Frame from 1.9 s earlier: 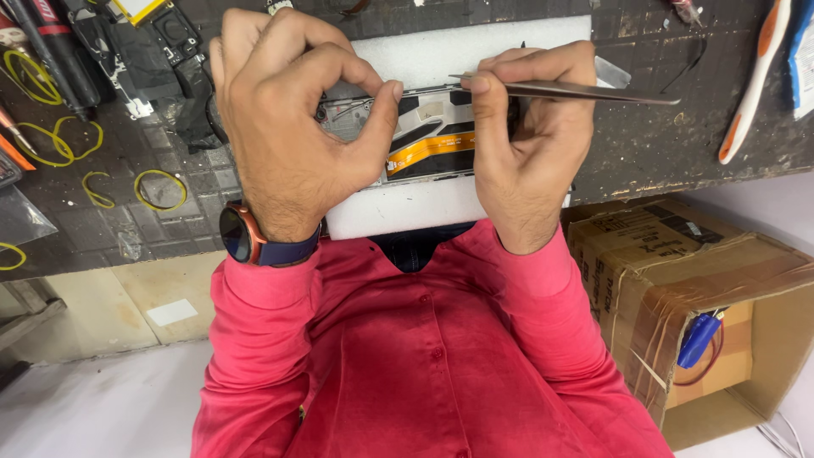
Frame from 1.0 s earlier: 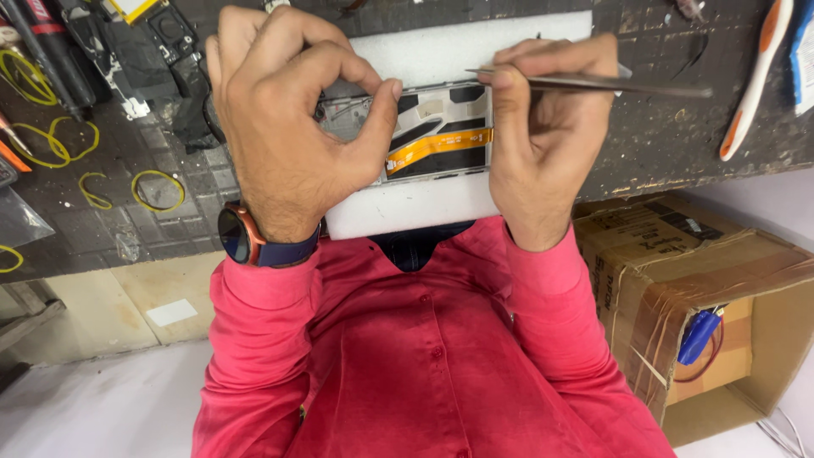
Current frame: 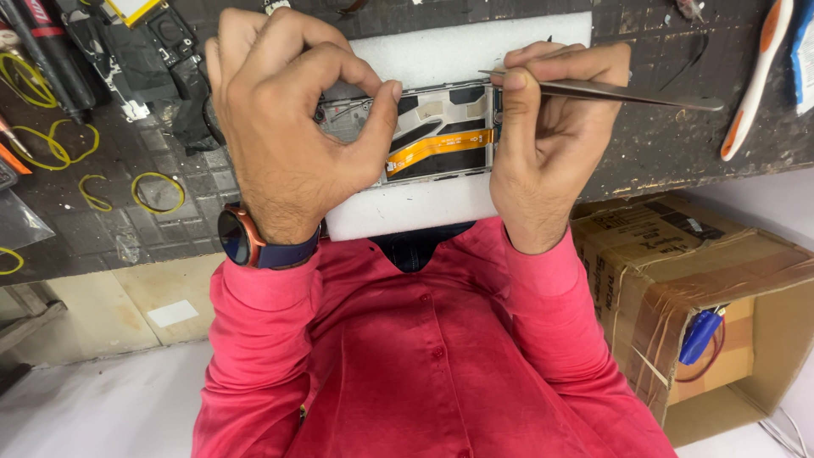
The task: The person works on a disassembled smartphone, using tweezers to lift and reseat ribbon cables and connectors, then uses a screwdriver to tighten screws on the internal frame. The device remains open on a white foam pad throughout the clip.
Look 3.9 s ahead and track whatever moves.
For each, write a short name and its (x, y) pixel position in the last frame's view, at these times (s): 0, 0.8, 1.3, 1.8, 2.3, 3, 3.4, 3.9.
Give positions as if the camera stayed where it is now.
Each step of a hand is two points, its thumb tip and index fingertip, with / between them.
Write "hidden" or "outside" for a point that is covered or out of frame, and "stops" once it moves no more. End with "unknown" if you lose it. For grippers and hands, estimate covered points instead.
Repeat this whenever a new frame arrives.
metal tweezers: (600, 90) (645, 102) (632, 85) (693, 91) (771, 79) (696, 56) (699, 52) (719, 74)
orange ribbon cable: outside outside outside outside outside outside outside (472, 90)
left hand: (376, 96)/(358, 104) (373, 98)/(358, 102) (373, 101)/(358, 105) (368, 97)/(356, 104) (337, 59)/(326, 65) (364, 14)/outside outside (418, 190)/(420, 165)
right hand: (510, 67)/(539, 61) (565, 62)/(587, 71) (546, 69)/(573, 71) (674, 83)/(652, 80) (711, 112)/(722, 100) (672, 100)/(697, 73) (677, 106)/(712, 75) (673, 182)/(700, 164)

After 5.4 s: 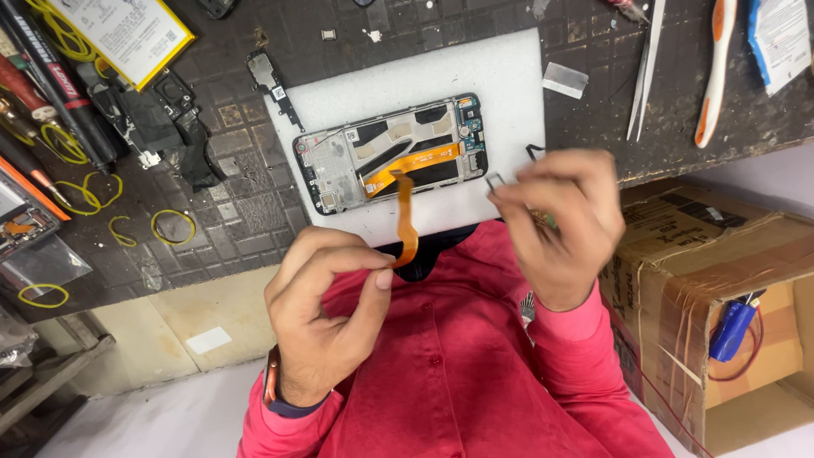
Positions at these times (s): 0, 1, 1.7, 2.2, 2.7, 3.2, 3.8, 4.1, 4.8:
orange ribbon cable: (406, 223) (398, 218) (398, 220) (394, 222) (391, 221) (392, 222) (396, 224) (438, 253) (467, 260)
small rectangular speaker module: (496, 184) (565, 215) (539, 184) (477, 162) stops
left hand: (383, 266)/(376, 259) (379, 263)/(372, 256) (378, 265)/(373, 256) (375, 266)/(368, 257) (375, 264)/(368, 257) (375, 264)/(368, 257) (378, 265)/(371, 257) (402, 290)/(400, 280) (405, 256)/(402, 247)
right hand: (500, 190)/(509, 191) (560, 216)/(596, 207) (534, 192)/(552, 177) (483, 174)/(490, 149) (481, 173)/(483, 144) (482, 170)/(485, 152) (478, 172)/(482, 155) (498, 208)/(508, 159) (496, 254)/(507, 217)

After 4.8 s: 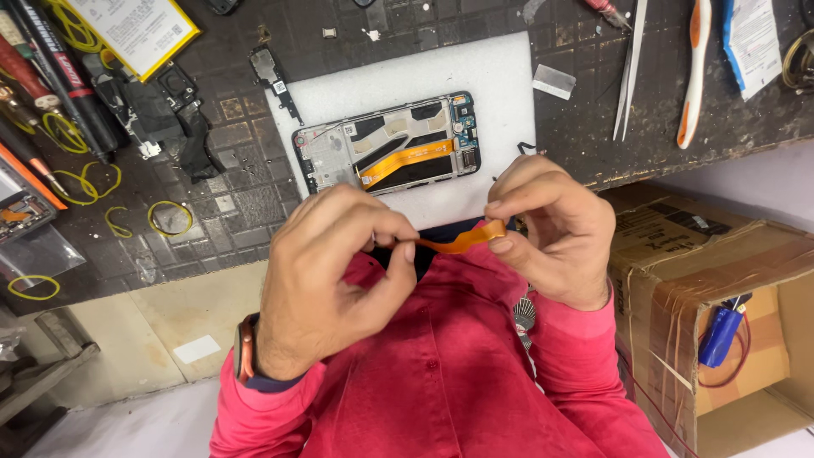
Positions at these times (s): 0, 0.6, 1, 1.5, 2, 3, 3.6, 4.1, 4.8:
orange ribbon cable: (460, 242) (474, 203) (435, 154) (396, 130) (401, 128) (408, 125) (395, 126) stops
left hand: (402, 243)/(399, 233) (428, 211)/(405, 153) (437, 163)/(427, 122) (364, 185)/(336, 103) (419, 151)/(425, 126) (420, 143)/(425, 110) (416, 144)/(427, 113) (418, 142)/(421, 117) (418, 141)/(429, 112)
right hand: (488, 242)/(498, 209) (479, 179)/(499, 171) (478, 134)/(496, 145) (455, 134)/(468, 133) (449, 127)/(469, 117) (472, 156)/(458, 125) (470, 162)/(460, 117) stops

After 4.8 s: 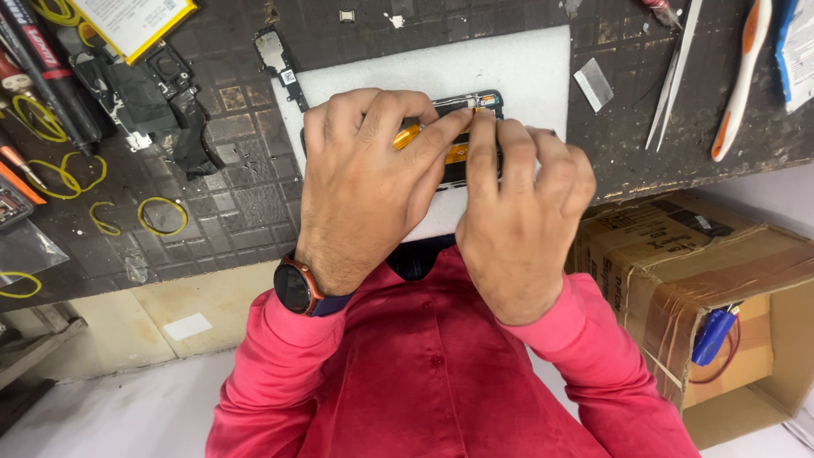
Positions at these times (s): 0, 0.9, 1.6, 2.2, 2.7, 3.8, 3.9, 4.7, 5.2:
orange ribbon cable: (415, 131) (415, 130) (424, 130) (417, 134) (412, 142) (423, 134) (420, 134) (427, 131) (462, 133)
right hand: (499, 173)/(492, 122) (507, 178)/(487, 120) (504, 190)/(485, 125) (498, 188)/(482, 122) (497, 190)/(482, 123) (492, 189)/(481, 153) (490, 187)/(477, 153) (487, 173)/(477, 149) (534, 195)/(569, 182)

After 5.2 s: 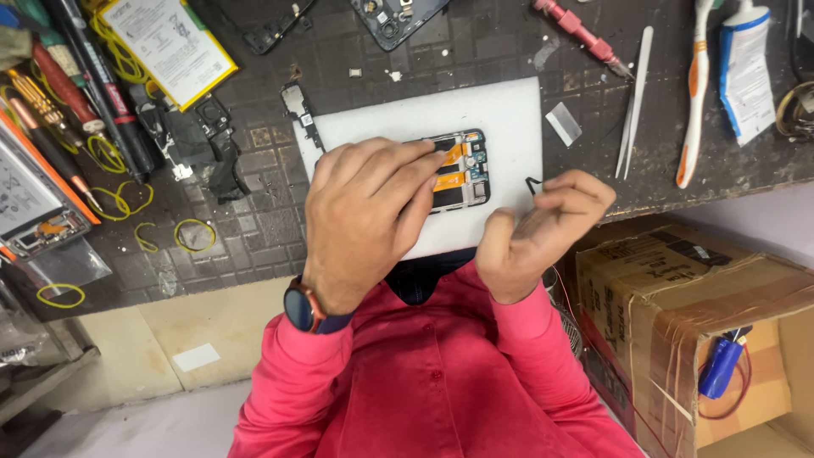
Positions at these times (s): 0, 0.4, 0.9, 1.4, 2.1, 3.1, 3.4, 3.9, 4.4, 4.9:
black plastic speaker cover: (301, 114) (301, 114) (295, 119) (279, 113) (447, 268) (474, 172) stops
left hand: (431, 182)/(436, 155) (336, 133)/(313, 112) (307, 122)/(279, 98) (279, 124)/(274, 110) (476, 278)/(475, 252) (449, 195)/(452, 148) (450, 195)/(458, 151) stops
right hand: (515, 218)/(541, 204) (548, 191)/(580, 207) (557, 207)/(605, 205) (555, 196)/(604, 200) (481, 251)/(498, 243) (465, 208)/(491, 196) (464, 206)/(493, 200) (463, 201)/(487, 187) (463, 219)/(481, 193) (470, 227)/(481, 190)

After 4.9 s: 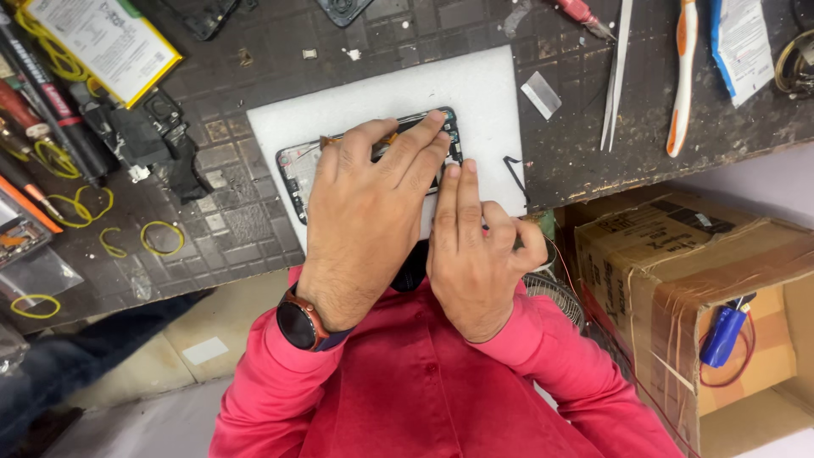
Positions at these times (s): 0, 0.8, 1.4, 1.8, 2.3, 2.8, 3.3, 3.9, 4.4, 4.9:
opened smartphone frame: (371, 164) (371, 164) (372, 168) (369, 165) (372, 163) (388, 170) (466, 201) (444, 218) (453, 221) (454, 182)
left hand: (421, 178)/(437, 132) (406, 215)/(369, 103) (384, 211)/(374, 123) (386, 210)/(370, 119) (392, 207)/(379, 113) (397, 215)/(392, 119) (449, 242)/(419, 157) (413, 209)/(395, 187) (432, 219)/(412, 189) (436, 195)/(414, 131)
right hand: (453, 209)/(462, 169) (431, 217)/(458, 164) (434, 174)/(468, 140) (432, 164)/(471, 120) (433, 159)/(458, 123) (450, 171)/(476, 152) (465, 198)/(500, 172) (465, 236)/(464, 178) (486, 224)/(476, 192) (500, 204)/(504, 157)

